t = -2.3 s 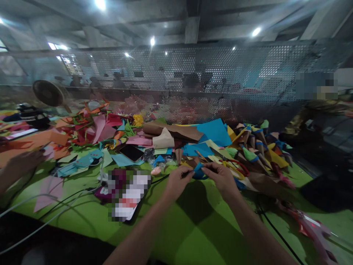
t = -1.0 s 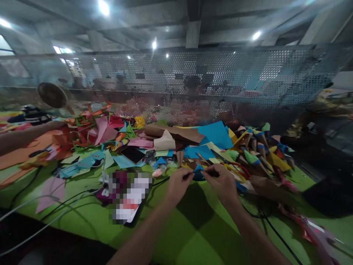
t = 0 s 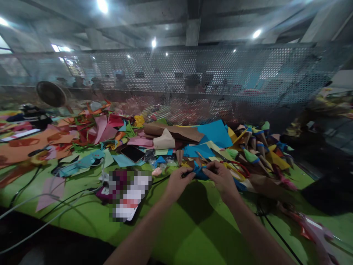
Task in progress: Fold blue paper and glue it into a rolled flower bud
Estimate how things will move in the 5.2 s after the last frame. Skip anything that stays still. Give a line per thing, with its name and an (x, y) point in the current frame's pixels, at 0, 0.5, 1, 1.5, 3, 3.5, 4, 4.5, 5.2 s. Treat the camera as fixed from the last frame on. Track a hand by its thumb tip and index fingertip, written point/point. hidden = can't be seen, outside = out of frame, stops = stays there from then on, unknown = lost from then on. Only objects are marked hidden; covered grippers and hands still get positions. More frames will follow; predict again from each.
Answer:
small blue folded paper: (199, 172) (199, 169) (199, 171) (199, 171) (197, 167) (198, 169) (199, 170) (195, 168) (195, 177)
left hand: (195, 174)/(196, 173) (193, 173)/(196, 173) (194, 171)/(197, 173) (193, 172)/(195, 172) (193, 168)/(193, 170) (192, 169)/(194, 172) (193, 174)/(195, 177) (184, 164)/(188, 168) (194, 170)/(197, 167)
right hand: (202, 169)/(207, 170) (200, 170)/(204, 166) (200, 169)/(206, 170) (200, 170)/(206, 169) (199, 170)/(202, 170) (199, 169)/(203, 169) (197, 172)/(198, 170) (200, 173)/(200, 173) (197, 169)/(200, 173)

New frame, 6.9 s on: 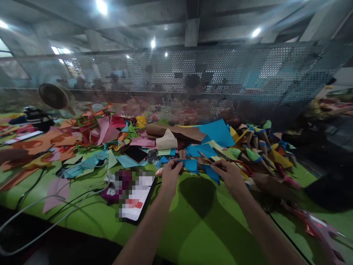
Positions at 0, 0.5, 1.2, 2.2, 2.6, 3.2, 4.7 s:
small blue folded paper: (203, 169) (203, 174) (205, 180) stops
pink hot glue gun: (314, 227) (314, 227) hidden (305, 199) (233, 180) (223, 182) (227, 184)
left hand: (185, 162)/(184, 161) (187, 163)/(186, 171) (201, 176)/(195, 179) (197, 175)/(193, 180) (195, 175)/(192, 180) stops
right hand: (210, 167)/(211, 169) (206, 168)/(209, 174) (284, 206)/(279, 206) (296, 202)/(287, 200) (226, 187)/(223, 190) (216, 189)/(220, 197) (218, 190)/(222, 198)

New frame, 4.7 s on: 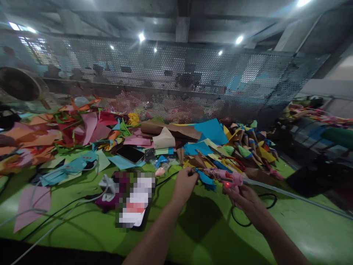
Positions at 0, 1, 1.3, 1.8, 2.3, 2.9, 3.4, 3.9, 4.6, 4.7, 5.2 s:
pink hot glue gun: (229, 180) (236, 181) (236, 182) (238, 183) (242, 184) (245, 184) (245, 184) (240, 184) (245, 185) (242, 185) (249, 186)
right hand: (223, 186)/(225, 193) (228, 188)/(235, 198) (228, 190)/(235, 200) (231, 191)/(234, 199) (234, 192)/(243, 205) (236, 191)/(242, 205) (236, 192)/(243, 206) (232, 191)/(235, 200) (238, 193)/(245, 206) (235, 192)/(241, 204) (240, 193)/(244, 205)

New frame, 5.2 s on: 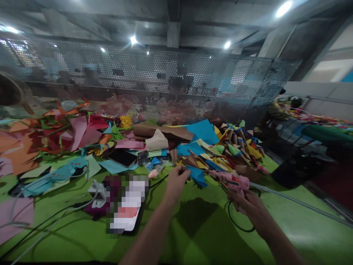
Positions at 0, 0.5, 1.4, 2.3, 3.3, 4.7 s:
small blue folded paper: (197, 175) (196, 174) (192, 169) (195, 173) (198, 172) (199, 173)
pink hot glue gun: (236, 182) (299, 196) (296, 204) stops
left hand: (191, 171)/(188, 175) (191, 169)/(188, 171) (183, 164)/(180, 167) (188, 169)/(188, 170) (192, 170)/(191, 171) (195, 167)/(194, 168)
right hand: (229, 190)/(233, 201) (293, 195)/(288, 203) unknown

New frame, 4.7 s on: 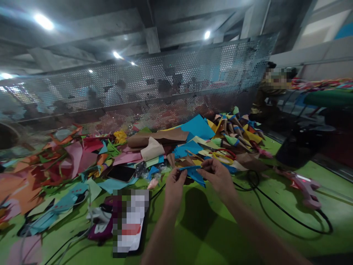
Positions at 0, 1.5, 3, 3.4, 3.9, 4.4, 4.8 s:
small blue folded paper: (195, 174) (199, 178) stops
left hand: (189, 169)/(189, 170) (189, 172)/(188, 171) (186, 170)/(185, 172) (191, 173)/(189, 170) stops
right hand: (196, 168)/(203, 166) (196, 171)/(197, 171) (198, 171)/(198, 170) (197, 171)/(198, 171) (195, 173)/(196, 172) stops

